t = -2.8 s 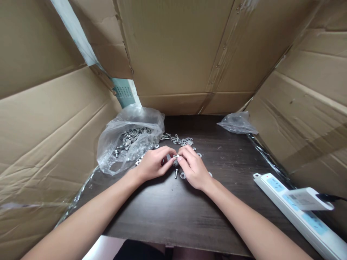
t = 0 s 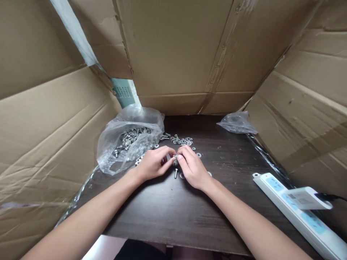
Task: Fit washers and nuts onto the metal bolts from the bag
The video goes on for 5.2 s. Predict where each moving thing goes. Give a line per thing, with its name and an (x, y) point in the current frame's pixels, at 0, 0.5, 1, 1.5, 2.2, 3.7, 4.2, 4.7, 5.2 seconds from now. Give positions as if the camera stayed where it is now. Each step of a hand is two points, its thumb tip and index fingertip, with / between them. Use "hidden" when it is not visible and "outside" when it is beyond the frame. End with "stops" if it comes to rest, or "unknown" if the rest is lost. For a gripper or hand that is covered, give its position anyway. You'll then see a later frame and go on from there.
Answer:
right hand: (179, 155)/(179, 160) (178, 155)/(178, 161) (178, 158)/(176, 158) (176, 158)/(173, 155) (176, 158)/(176, 157) (177, 158)/(178, 162) (177, 156)/(182, 166) (178, 157)/(178, 163) (177, 156)/(179, 164)

